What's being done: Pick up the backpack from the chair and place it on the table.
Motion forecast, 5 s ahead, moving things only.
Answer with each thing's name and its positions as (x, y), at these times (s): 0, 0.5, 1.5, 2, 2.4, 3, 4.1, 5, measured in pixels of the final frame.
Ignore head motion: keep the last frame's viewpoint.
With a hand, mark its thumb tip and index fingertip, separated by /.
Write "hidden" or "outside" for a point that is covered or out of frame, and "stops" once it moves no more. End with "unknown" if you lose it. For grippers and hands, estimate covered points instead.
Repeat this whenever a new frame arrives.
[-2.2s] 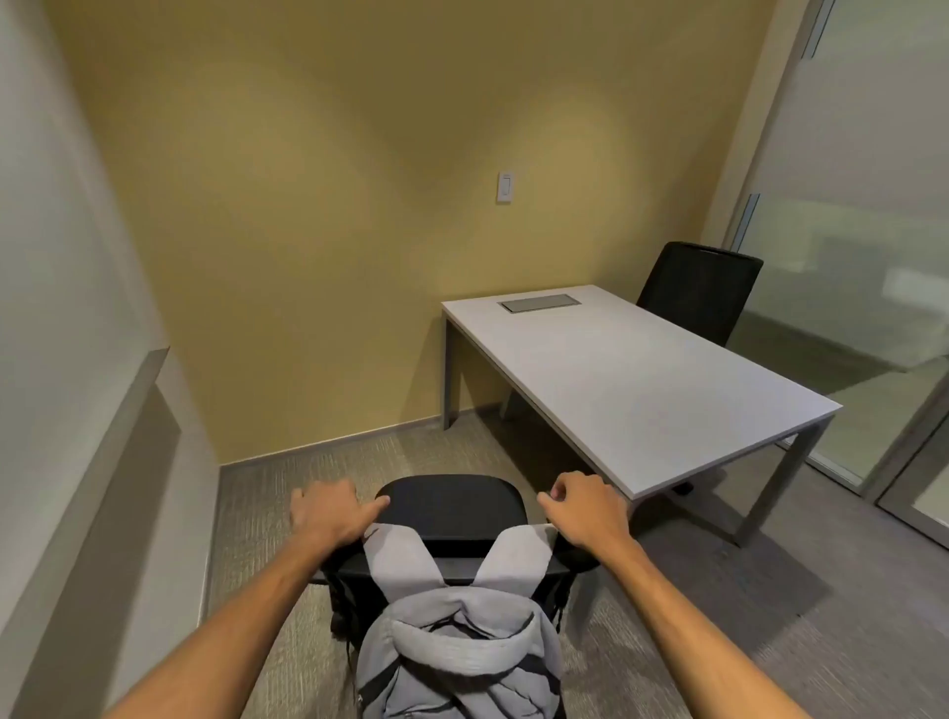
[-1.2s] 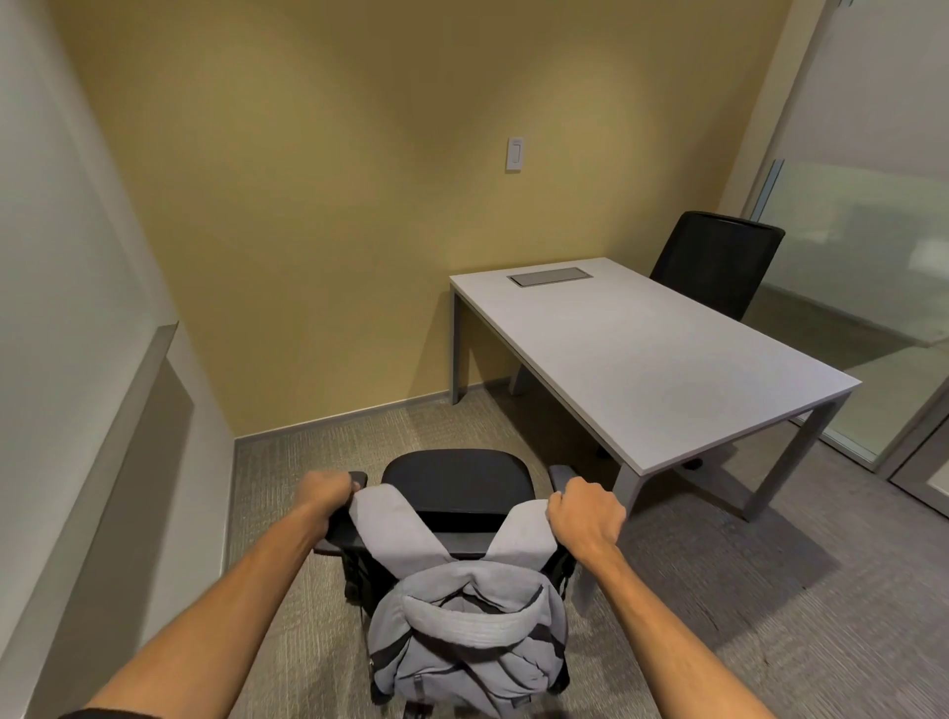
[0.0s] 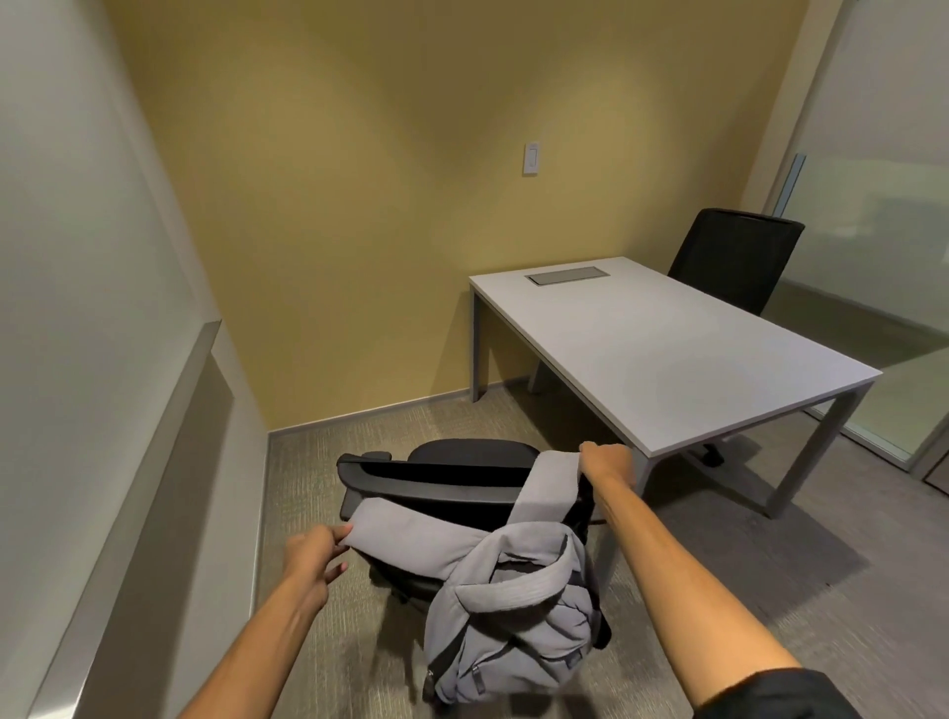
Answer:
gray backpack: (512, 605) (574, 613) (743, 483) (767, 447) (708, 373) (568, 249) (463, 265) (416, 198)
left hand: (346, 536)/(342, 532) (417, 535)/(419, 540) (629, 481)/(611, 463) (650, 336)/(655, 342) (604, 248)/(606, 257) (488, 208)/(485, 222) (432, 259)/(426, 269) (402, 206)/(410, 210)
right hand: (588, 450)/(590, 461) (645, 451)/(648, 456) (886, 222)/(901, 218) (947, 212)/(919, 245) (780, 366)/(771, 322) (655, 214)/(658, 221) (508, 282)/(520, 285) (439, 192)/(476, 211)

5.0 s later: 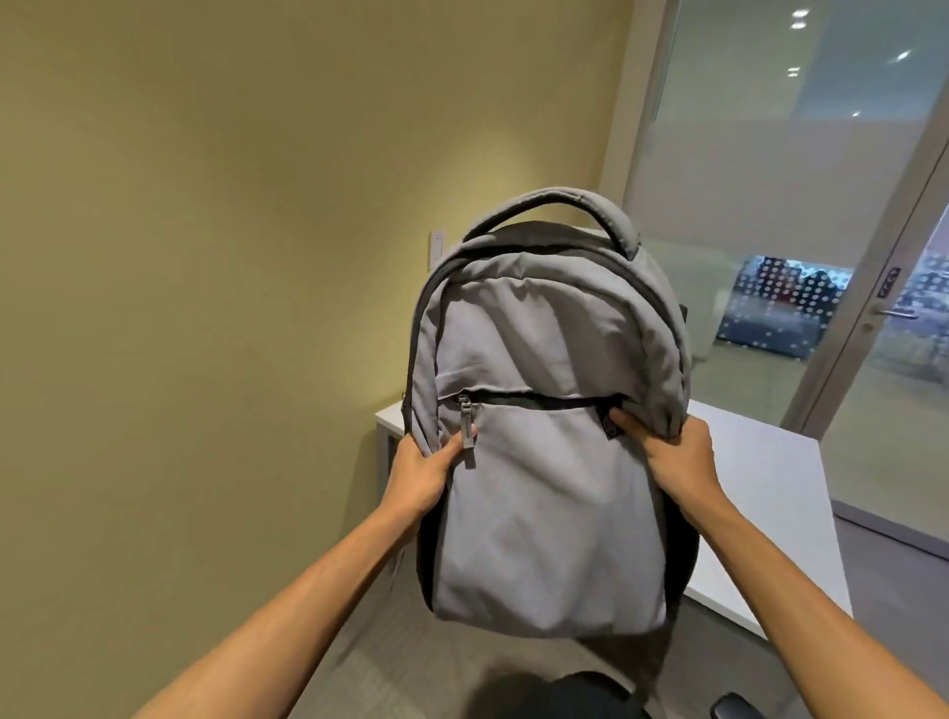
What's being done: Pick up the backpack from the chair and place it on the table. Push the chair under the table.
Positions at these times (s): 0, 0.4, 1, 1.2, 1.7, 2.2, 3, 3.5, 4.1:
gray backpack: (549, 422) (474, 380) (437, 337) (434, 347) (436, 351) (439, 352) (449, 351) stops
left hand: (475, 426)/(474, 422) (418, 375)/(419, 380) (406, 339)/(401, 348) (408, 351)/(401, 361) (421, 357)/(415, 367) (423, 356)/(412, 363) (432, 379)/(424, 375) (455, 411)/(447, 405) (554, 560)/(550, 570)
right hand: (614, 408)/(629, 414) (513, 358)/(535, 369) (460, 320)/(480, 329) (456, 324)/(473, 332) (461, 327)/(471, 330) (467, 338)/(478, 327) (489, 365)/(491, 356) (517, 407)/(525, 386) (666, 537)/(666, 516)

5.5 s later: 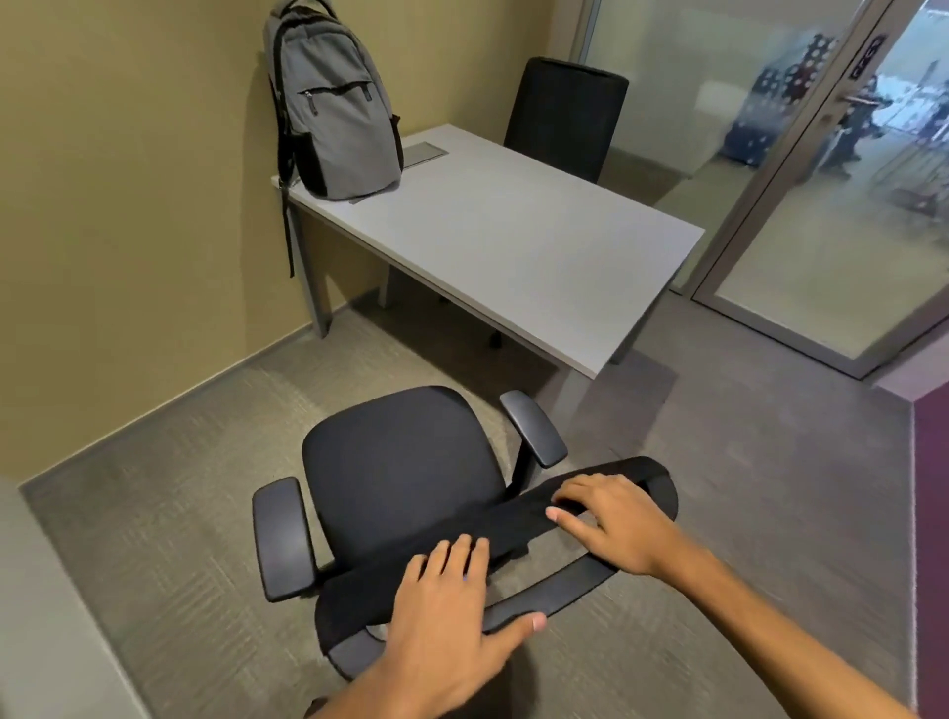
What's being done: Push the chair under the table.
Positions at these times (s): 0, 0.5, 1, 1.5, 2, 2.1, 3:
black office chair with armrests: (437, 519) (461, 509) (407, 443) (339, 374) (331, 321) (339, 310) (375, 259)
left hand: (543, 623)/(492, 522) (528, 566)/(460, 524) (384, 447)/(342, 447) (247, 336)/(229, 331) (259, 265)/(258, 277) (273, 254)/(267, 266) (339, 194)/(337, 204)
right hand: (549, 512)/(550, 499) (541, 504)/(539, 477) (432, 451)/(449, 418) (325, 407)/(352, 354) (298, 331)/(346, 303) (302, 311)/(350, 292) (355, 235)/(399, 232)

